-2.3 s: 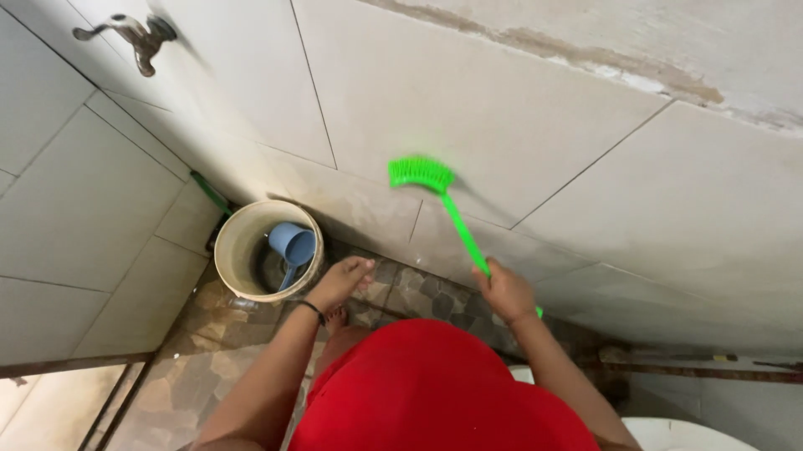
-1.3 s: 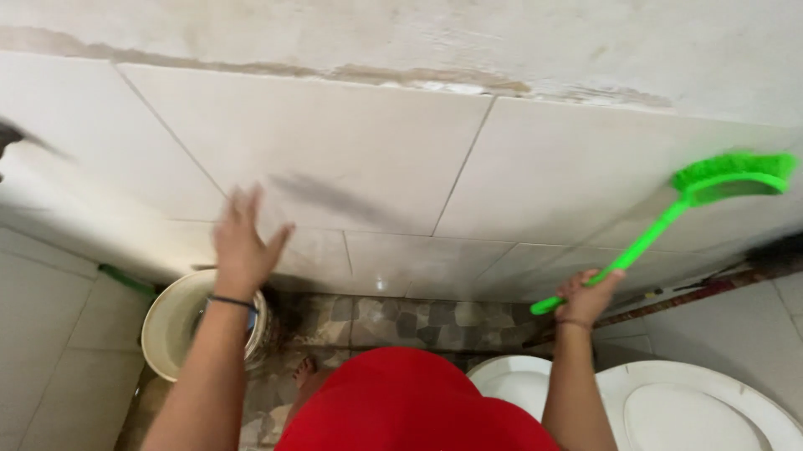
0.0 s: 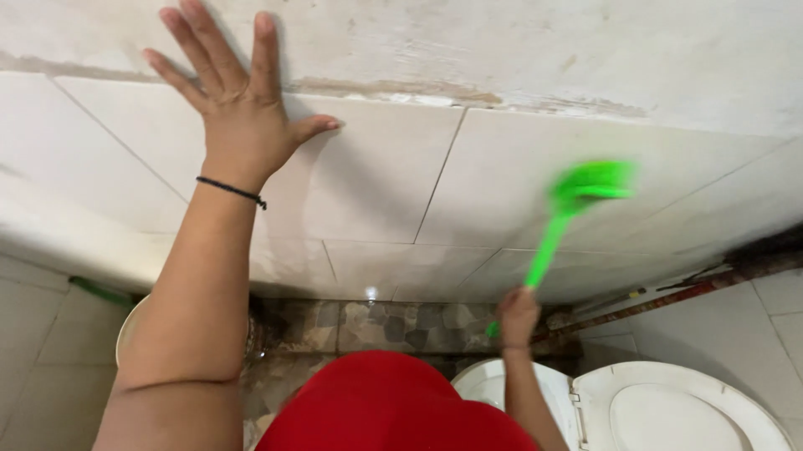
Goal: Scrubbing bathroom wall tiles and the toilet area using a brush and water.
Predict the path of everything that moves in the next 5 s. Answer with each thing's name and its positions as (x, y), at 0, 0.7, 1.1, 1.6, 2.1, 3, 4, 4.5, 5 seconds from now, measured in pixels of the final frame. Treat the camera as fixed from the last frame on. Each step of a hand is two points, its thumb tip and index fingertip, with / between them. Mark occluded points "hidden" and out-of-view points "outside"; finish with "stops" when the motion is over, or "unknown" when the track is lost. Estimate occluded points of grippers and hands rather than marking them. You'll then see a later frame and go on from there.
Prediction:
green long-handled scrub brush: (556, 229) (574, 253) (553, 269) (545, 268) (604, 206) (470, 192) outside outside outside
left hand: (313, 135)/(257, 28) (338, 124)/(261, 15) (333, 123)/(254, 14) (318, 118)/(247, 16) (330, 126)/(259, 14) (294, 278)/(269, 212) outside unknown
right hand: (533, 283)/(520, 299) (551, 297)/(519, 308) (533, 300)/(505, 311) (533, 297)/(506, 311) (558, 264)/(549, 268) (477, 245)/(485, 254) (62, 391)/(87, 397) outside outside

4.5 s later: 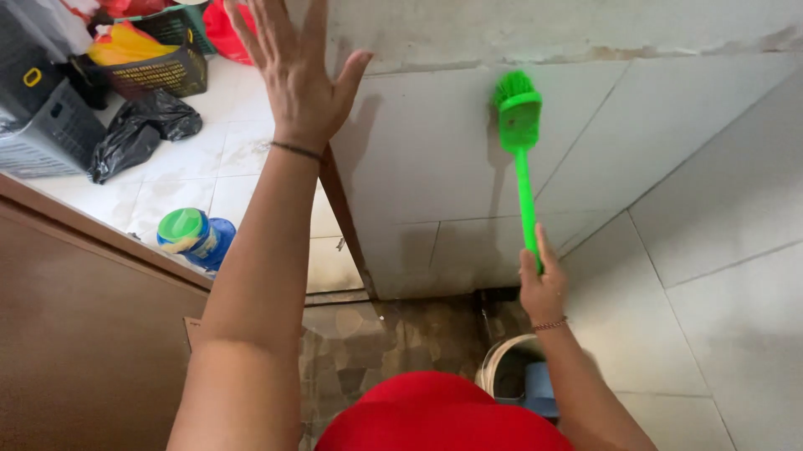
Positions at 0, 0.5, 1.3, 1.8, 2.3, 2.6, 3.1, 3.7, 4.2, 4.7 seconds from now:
green long-handled scrub brush: (524, 182) (447, 173) (433, 224) (400, 238) (396, 230) (395, 206) (434, 213) (482, 220) (478, 231) (525, 200)
left hand: (359, 63)/outside (366, 20)/outside (347, 5)/outside (341, 15)/outside (338, 9)/outside (338, 9)/outside (359, 0)/outside (354, 5)/outside (351, 6)/outside (358, 5)/outside
right hand: (523, 258)/(538, 232) (470, 227)/(469, 204) (449, 263)/(456, 243) (419, 273)/(423, 251) (417, 270)/(417, 248) (418, 252)/(418, 232) (438, 260)/(450, 241) (469, 248)/(468, 240) (475, 247)/(453, 256) (507, 231)/(484, 242)

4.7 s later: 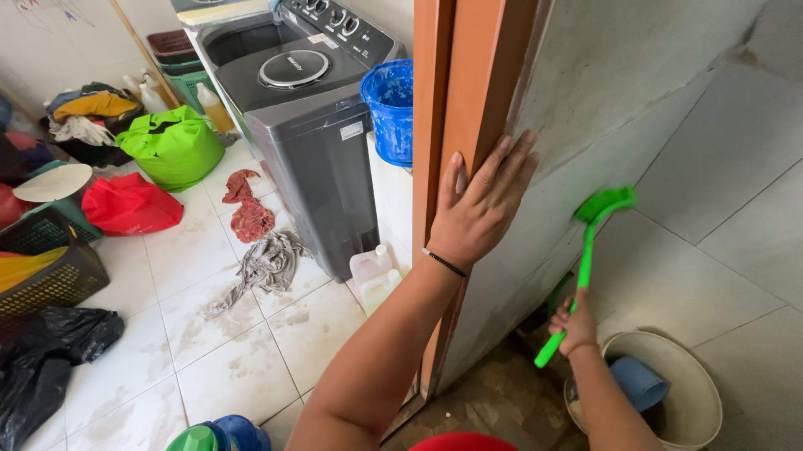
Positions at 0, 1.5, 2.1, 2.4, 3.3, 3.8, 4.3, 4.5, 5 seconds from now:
green long-handled scrub brush: (586, 261) (560, 286) (591, 268) (620, 238) (623, 208) (568, 268) (511, 312) (558, 279) (503, 329)
left hand: (510, 183)/(528, 150) (507, 166)/(521, 140) (461, 203)/(446, 173) (450, 212)/(430, 186) (484, 213)/(477, 179) (515, 233)/(535, 206) (520, 251)/(530, 219) (527, 258)/(534, 226) (548, 263)/(559, 230)
right hand: (584, 292)/(568, 309) (567, 291)/(560, 310) (602, 267)/(594, 282) (625, 256)/(618, 273) (623, 252)/(609, 272) (577, 317)/(565, 331) (538, 353)/(536, 355) (556, 330)/(552, 344) (527, 368)/(530, 374)

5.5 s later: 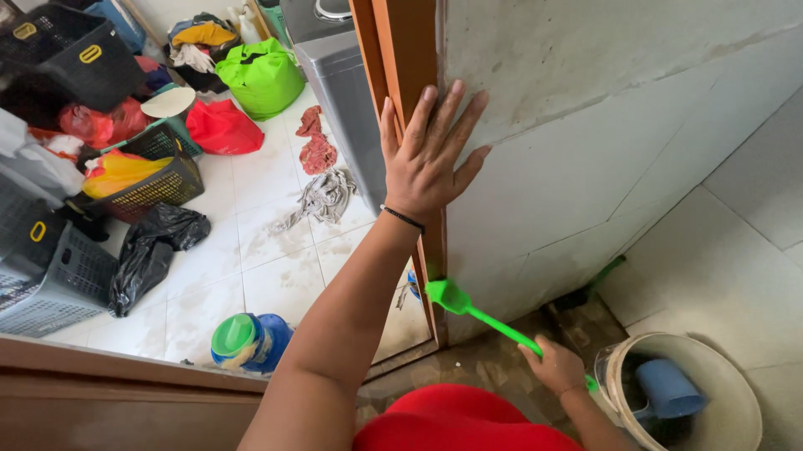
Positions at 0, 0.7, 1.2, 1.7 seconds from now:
green long-handled scrub brush: (494, 324) (609, 270) (717, 213) (705, 203)
left hand: (484, 141)/(480, 97) (462, 161)/(436, 124) (462, 172)/(431, 138) (461, 176)/(430, 143)
right hand: (520, 345)/(538, 349) (628, 314)/(633, 323) (696, 256)/(692, 278) (701, 250)/(693, 270)

